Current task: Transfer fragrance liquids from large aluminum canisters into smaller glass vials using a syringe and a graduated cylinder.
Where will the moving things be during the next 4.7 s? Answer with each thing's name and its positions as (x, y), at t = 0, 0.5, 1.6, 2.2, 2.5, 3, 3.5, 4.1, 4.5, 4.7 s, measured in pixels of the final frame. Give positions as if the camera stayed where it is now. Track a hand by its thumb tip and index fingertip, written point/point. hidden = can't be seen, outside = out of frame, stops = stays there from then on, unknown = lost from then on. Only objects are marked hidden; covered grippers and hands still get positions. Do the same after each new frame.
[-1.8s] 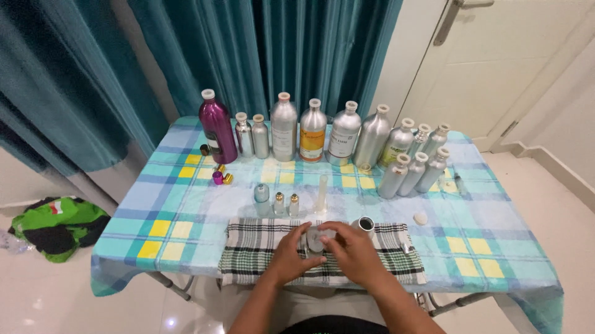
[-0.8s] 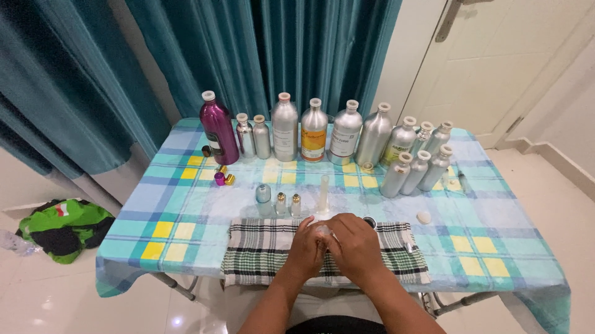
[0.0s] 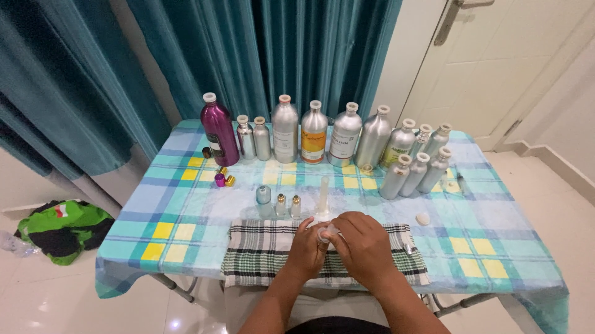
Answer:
clear plastic syringe: (327, 231) (332, 231) (464, 254) (445, 248) (437, 248) (429, 246) (422, 243) (415, 240) (417, 254) (381, 254)
left hand: (327, 238)/(333, 226) (328, 239)/(331, 228) (331, 269)/(311, 228) (329, 266)/(313, 233) (329, 266)/(314, 234) (329, 266)/(315, 234) (328, 265)/(313, 236) (328, 265)/(314, 235) stops
right hand: (326, 230)/(331, 227) (331, 231)/(335, 225) (561, 276)/(470, 225) (514, 264)/(450, 224) (503, 261)/(445, 226) (485, 260)/(451, 233) (461, 253)/(448, 236) (441, 245)/(445, 236) (456, 271)/(454, 254) (409, 263)/(408, 250)

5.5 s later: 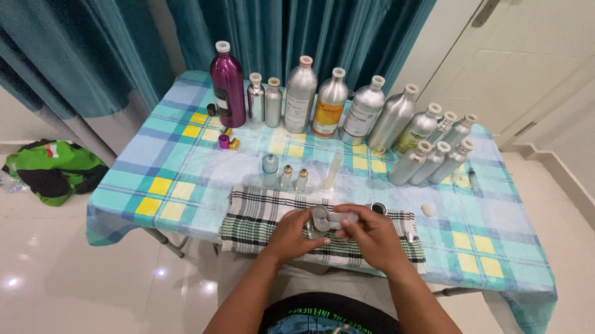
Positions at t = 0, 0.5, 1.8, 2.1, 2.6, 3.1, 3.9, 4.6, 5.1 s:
clear plastic syringe: (338, 218) (330, 199) (329, 206) (332, 207) (340, 211) (464, 253) (452, 245) (433, 250) (435, 250)
left hand: (328, 242)/(319, 210) (337, 218)/(334, 211) (333, 216)/(330, 220) (331, 218)/(328, 216) (332, 221)/(337, 201) (331, 244)/(317, 201) (329, 240)/(318, 204) stops
right hand: (344, 223)/(336, 210) (325, 200)/(322, 195) (334, 202)/(335, 198) (340, 202)/(339, 198) (355, 201)/(326, 198) (564, 285)/(471, 226) (535, 271)/(488, 234) (487, 271)/(471, 248) (466, 267)/(465, 250)

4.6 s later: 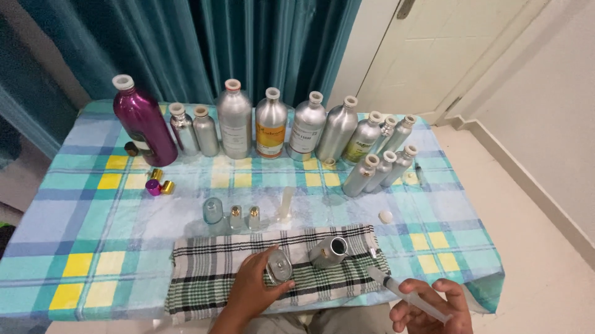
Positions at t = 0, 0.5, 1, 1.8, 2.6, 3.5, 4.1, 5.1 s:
clear glass perfume bottle: (278, 268) (279, 266) (277, 266) (282, 270) (296, 285) (300, 264) (302, 273) (296, 276)
clear plastic syringe: (400, 291) (401, 285) (395, 299) (337, 305) (307, 279) (309, 262) (313, 269) (328, 283)
left hand: (294, 282)/(279, 244) (295, 278)/(279, 244) (292, 278)/(278, 243) (285, 281)/(279, 247) (309, 282)/(300, 276) (305, 267)/(305, 253) (304, 280)/(306, 267) (306, 281)/(302, 260)
right hand: (454, 311)/(435, 284) (433, 300)/(429, 280) (435, 328)/(419, 302) (343, 315)/(340, 309) (302, 280)/(295, 274) (303, 262)/(300, 262) (311, 267)/(306, 263) (356, 280)/(315, 262)

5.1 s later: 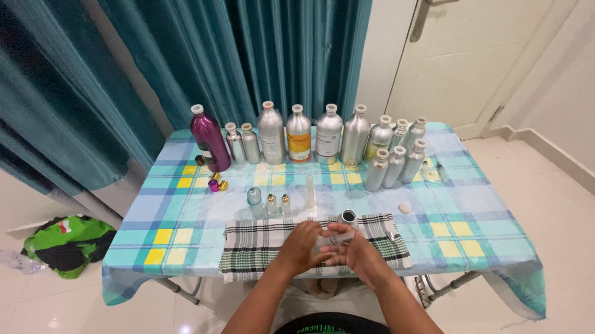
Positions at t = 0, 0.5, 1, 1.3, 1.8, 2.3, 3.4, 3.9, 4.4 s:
clear glass perfume bottle: (319, 247) (297, 232) stops
clear plastic syringe: (338, 238) (332, 235) (411, 239) (409, 235) (402, 237) (391, 237) (397, 238) (372, 234) (364, 224)
left hand: (328, 252)/(323, 233) (312, 237)/(291, 211) (309, 240)/(295, 222) (310, 240)/(293, 223) (310, 240)/(295, 225) (311, 240)/(295, 225) (312, 239)/(297, 227) (312, 239)/(295, 224) (310, 239)/(291, 219)
right hand: (358, 231)/(329, 226) (398, 247)/(357, 221) (512, 270)/(443, 219) (492, 255)/(429, 218) (474, 255)/(428, 219) (442, 253)/(416, 221) (418, 260)/(420, 240) (376, 259)/(367, 247) (355, 241)/(359, 227)

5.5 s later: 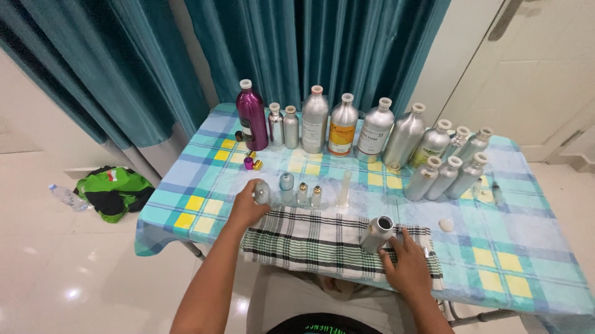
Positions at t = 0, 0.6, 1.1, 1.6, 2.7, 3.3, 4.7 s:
clear glass perfume bottle: (261, 193) (266, 180) (258, 183) (329, 238) (335, 239) (334, 237) (330, 241)
silver spray pump cap: (427, 251) (427, 251) (428, 259) (437, 260) (379, 262) (344, 234) hidden
left hand: (269, 209)/(263, 184) (273, 194)/(267, 171) (269, 195)/(258, 175) (338, 254)/(328, 227) (345, 257)/(332, 225) (343, 257)/(330, 225) (347, 260)/(337, 232)
right hand: (381, 252)/(389, 237) (381, 251)/(390, 236) (423, 258)/(423, 249) (431, 255)/(435, 252) (374, 263)/(378, 258) (360, 246)/(345, 236) (339, 235)/(343, 235)

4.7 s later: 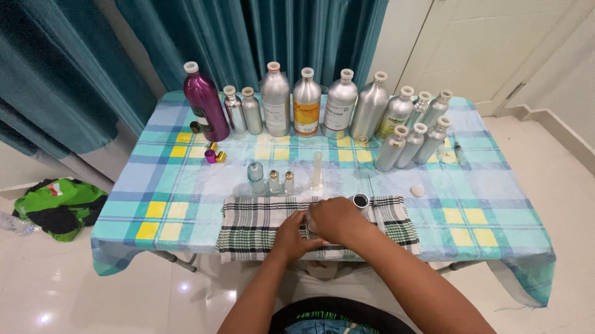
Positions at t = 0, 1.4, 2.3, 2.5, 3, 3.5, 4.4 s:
clear glass perfume bottle: (310, 225) (310, 224) (306, 228) (308, 226) (304, 229) (311, 227) (226, 180)
silver spray pump cap: hidden hidden hidden hidden hidden (311, 219) (223, 174)
left hand: (329, 242)/(315, 216) (327, 244)/(314, 215) (329, 241)/(315, 220) (326, 240)/(312, 221) (318, 239)/(310, 227) (324, 241)/(308, 213) (239, 196)/(228, 170)
right hand: (318, 220)/(322, 218) (324, 236)/(320, 216) (314, 219)/(321, 224) (322, 230)/(312, 214) (313, 231)/(320, 233) (415, 206)/(402, 223) (416, 208)/(408, 224)

